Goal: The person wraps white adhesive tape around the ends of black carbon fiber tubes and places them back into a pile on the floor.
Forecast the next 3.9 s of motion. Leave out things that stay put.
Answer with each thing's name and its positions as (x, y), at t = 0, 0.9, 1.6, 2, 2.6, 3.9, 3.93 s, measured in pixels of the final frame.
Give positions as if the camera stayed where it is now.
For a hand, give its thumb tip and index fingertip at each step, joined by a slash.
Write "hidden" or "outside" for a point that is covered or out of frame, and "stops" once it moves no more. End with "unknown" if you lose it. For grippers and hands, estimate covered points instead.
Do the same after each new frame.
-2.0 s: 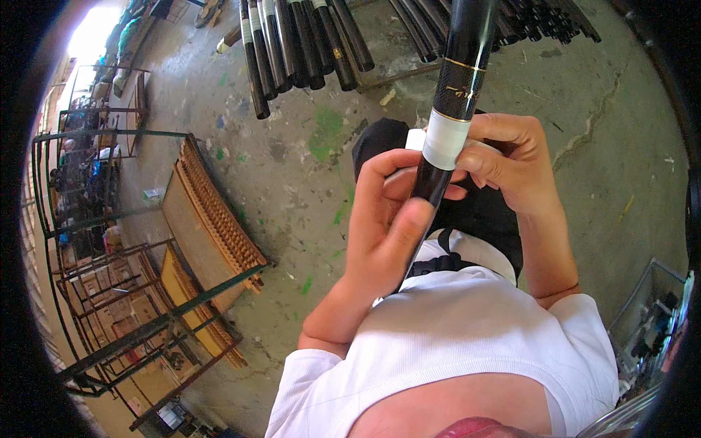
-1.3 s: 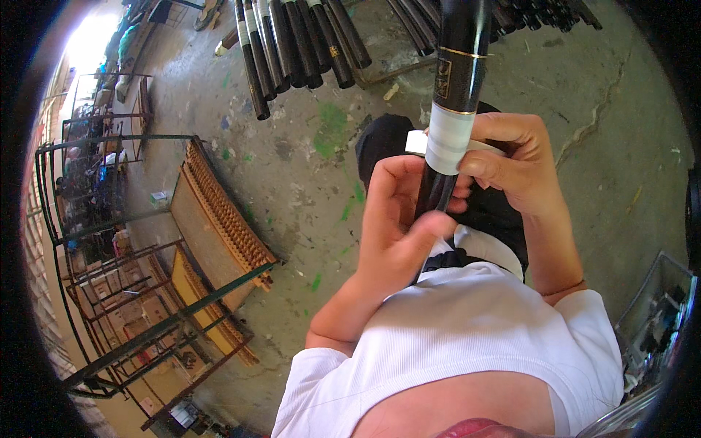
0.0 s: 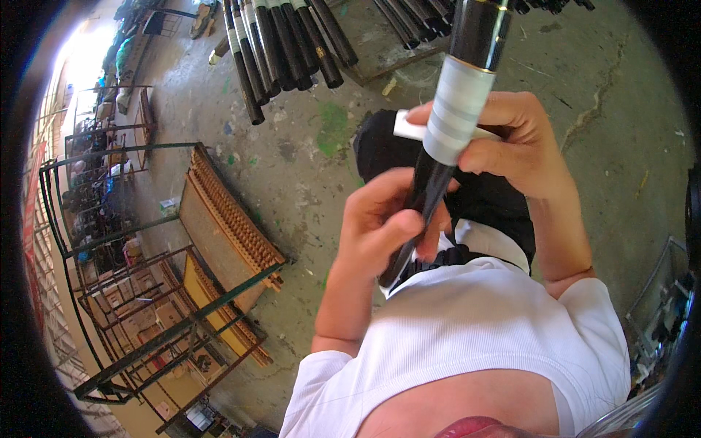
white adhesive tape roll: (416, 127) (479, 112) (409, 130) (406, 146) (467, 120) (471, 119) (462, 112)
black carbon fiber tube: (453, 123) (455, 102) (441, 114) (445, 121) (433, 104) (404, 108) (402, 103)
left hand: (424, 209)/(427, 176) (440, 208)/(416, 162) (428, 214)/(425, 166) (409, 227)/(432, 173) (443, 199)/(411, 152) (426, 193)/(393, 147) (429, 189)/(394, 145)
right hand: (448, 152)/(426, 127) (459, 134)/(440, 105) (450, 135)/(431, 117) (452, 141)/(426, 119) (440, 137)/(435, 133) (464, 92)/(457, 99) (461, 91)/(450, 98)

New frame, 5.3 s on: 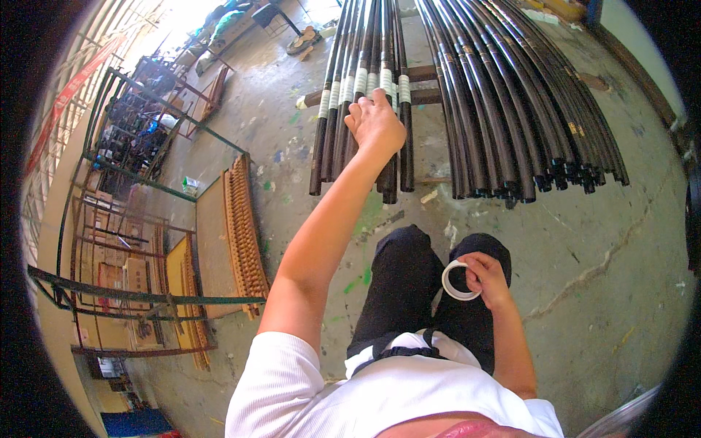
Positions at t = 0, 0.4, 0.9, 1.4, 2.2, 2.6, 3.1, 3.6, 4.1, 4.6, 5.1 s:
white adhesive tape roll: (461, 280) (462, 280) (463, 280) (467, 277) (455, 306) (465, 294) (483, 312) (489, 315) (494, 323) (490, 325) (495, 317)
black carbon fiber tube: (445, 93) (445, 93) (444, 95) (432, 136) (413, 248) (404, 260) (440, 273) (448, 279) (454, 284) (450, 288) (447, 287)
left hand: (392, 122)/(379, 101) (436, 110)/(420, 99) (457, 100)/(443, 105) (440, 165)/(432, 139) (438, 306)/(427, 291) (413, 302)/(381, 247) (430, 318)/(431, 291) (433, 321)/(428, 281) (434, 332)/(433, 290) (432, 332)/(429, 286) (423, 328)/(414, 277)
right hand: (470, 260)/(461, 261) (471, 260)/(462, 261) (473, 258)/(464, 259) (480, 262)/(470, 251) (459, 335)/(465, 289) (464, 310)/(464, 308) (446, 292)/(452, 301) (457, 300)/(460, 313) (463, 311)/(463, 324) (461, 314)/(463, 326) (460, 306)/(469, 311)

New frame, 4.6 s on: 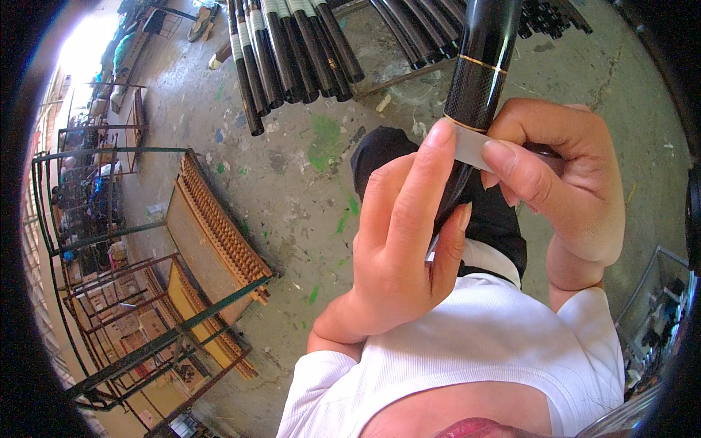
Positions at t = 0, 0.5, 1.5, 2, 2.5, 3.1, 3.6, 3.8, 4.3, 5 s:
white adhesive tape roll: (544, 160) (542, 151) (524, 162) (516, 155) (506, 150) (470, 169) (407, 145) (411, 146) (461, 141) (432, 139)
black carbon fiber tube: (467, 129) (461, 132) (403, 144) (410, 144) (405, 147) (420, 159) (433, 154) (437, 151) (429, 147) (454, 139)
left hand: (464, 208)/(438, 134) (451, 206)/(412, 132) (393, 204)/(407, 164) (394, 203)/(402, 153) (411, 211)/(392, 159) (415, 222)/(406, 165) (441, 213)/(401, 152) (423, 217)/(405, 163) (440, 211)/(407, 165) (449, 234)/(429, 184)
right hand: (501, 154)/(506, 178) (493, 148)/(502, 160) (517, 154)/(542, 168) (492, 154)/(522, 166) (465, 155)/(501, 165) (448, 153)/(463, 159) (450, 152)/(430, 128) (454, 149)/(435, 121) (446, 156)/(431, 122) (469, 152)/(448, 124)

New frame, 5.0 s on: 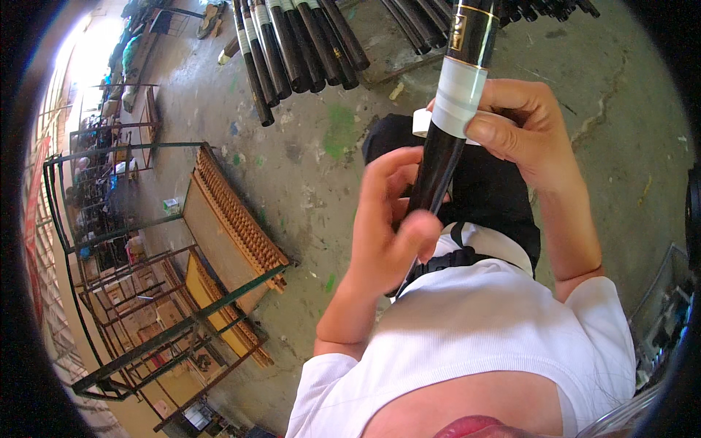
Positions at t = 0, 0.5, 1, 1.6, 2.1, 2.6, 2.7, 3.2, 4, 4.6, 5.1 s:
white adhesive tape roll: (427, 124) (482, 114) (487, 104) (486, 104) (493, 111) (488, 111) (434, 131) (427, 137) (481, 127) (459, 106) (463, 130)
black carbon fiber tube: (451, 123) (457, 113) (459, 109) (457, 103) (458, 109) (455, 105) (470, 117) (460, 116) (444, 118) (418, 122) (429, 118)
left hand: (449, 219)/(430, 169) (470, 223)/(421, 168) (456, 214)/(420, 164) (461, 223)/(429, 168) (452, 218)/(411, 163) (452, 207)/(413, 166) (420, 225)/(441, 182) (434, 218)/(424, 174) (424, 205)/(428, 150) (438, 208)/(394, 143) (376, 170)/(454, 147)
right hand: (465, 135)/(443, 108) (473, 117)/(452, 96) (479, 119)/(451, 99) (471, 118)/(450, 98) (475, 128)/(460, 96) (470, 130)/(458, 111) (478, 133)/(449, 111) (463, 136)/(436, 119) (456, 160)/(450, 141) (463, 98)/(449, 89) (449, 104)/(432, 128)

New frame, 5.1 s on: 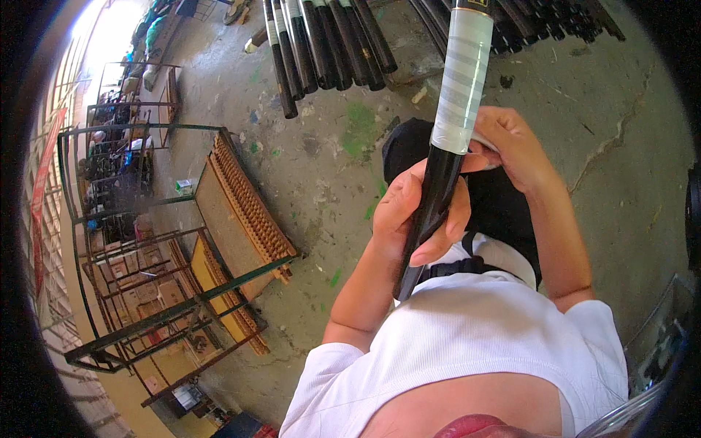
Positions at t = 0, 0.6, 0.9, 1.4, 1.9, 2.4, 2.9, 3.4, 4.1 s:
white adhesive tape roll: (483, 142) (481, 168) (480, 165) (482, 164) (483, 162) (496, 126) (505, 152) (487, 145) (529, 151)
black carbon fiber tube: (453, 129) outside outside outside outside hidden hidden hidden hidden
black carbon fiber tube: hidden outside outside outside outside (362, 16) (413, 87) (400, 114) (459, 122)
left hand: (397, 173)/(473, 158) (339, 32)/(314, 20) (351, 14)/(326, 10) (389, 3)/outside outside/(396, 5) (393, 41)/(335, 2) (486, 177)/(453, 123) (432, 172)/(375, 107) (461, 194)/(471, 153)
right hand: (472, 116)/(454, 137) (482, 145)/(473, 148) (481, 141)/(471, 144) (484, 140)/(473, 143) (486, 140)/(476, 142) (509, 132)/(489, 97) (527, 187)/(516, 101) (494, 157)/(497, 158) (481, 134)/(491, 150)

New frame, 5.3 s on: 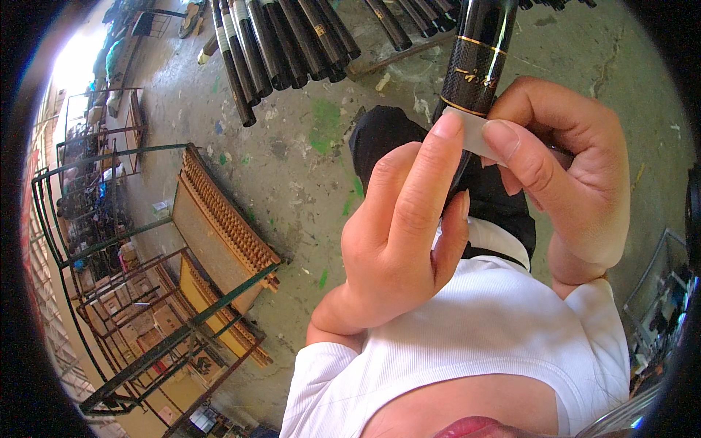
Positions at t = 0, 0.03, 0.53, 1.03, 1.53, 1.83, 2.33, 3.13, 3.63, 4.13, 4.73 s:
white adhesive tape roll: (552, 157) (552, 156) (554, 160) (531, 176) (537, 154) (522, 153) (507, 144) (501, 152) (460, 145) (406, 131) (405, 133)
black carbon fiber tube: (463, 115) (463, 115) (468, 120) (428, 133) (396, 143) (402, 146) (396, 150) (405, 153) (435, 155) (425, 143) (427, 142)
left hand: (452, 185)/(444, 119) (453, 185)/(443, 119) (455, 196)/(426, 125) (450, 210)/(400, 172) (415, 216)/(396, 165) (405, 210)/(401, 165) (403, 211)/(394, 164) (420, 222)/(380, 164) (441, 246)/(417, 171) (438, 226)/(384, 154) (431, 212)/(394, 165)
right hand: (495, 131)/(500, 154) (495, 131)/(501, 154) (497, 139)/(503, 155) (535, 171)/(547, 178) (513, 152)/(539, 166) (500, 149)/(531, 165) (476, 142)/(504, 154) (467, 155)/(497, 160) (446, 162)/(420, 131) (449, 143)/(432, 126) (444, 148)/(425, 119)

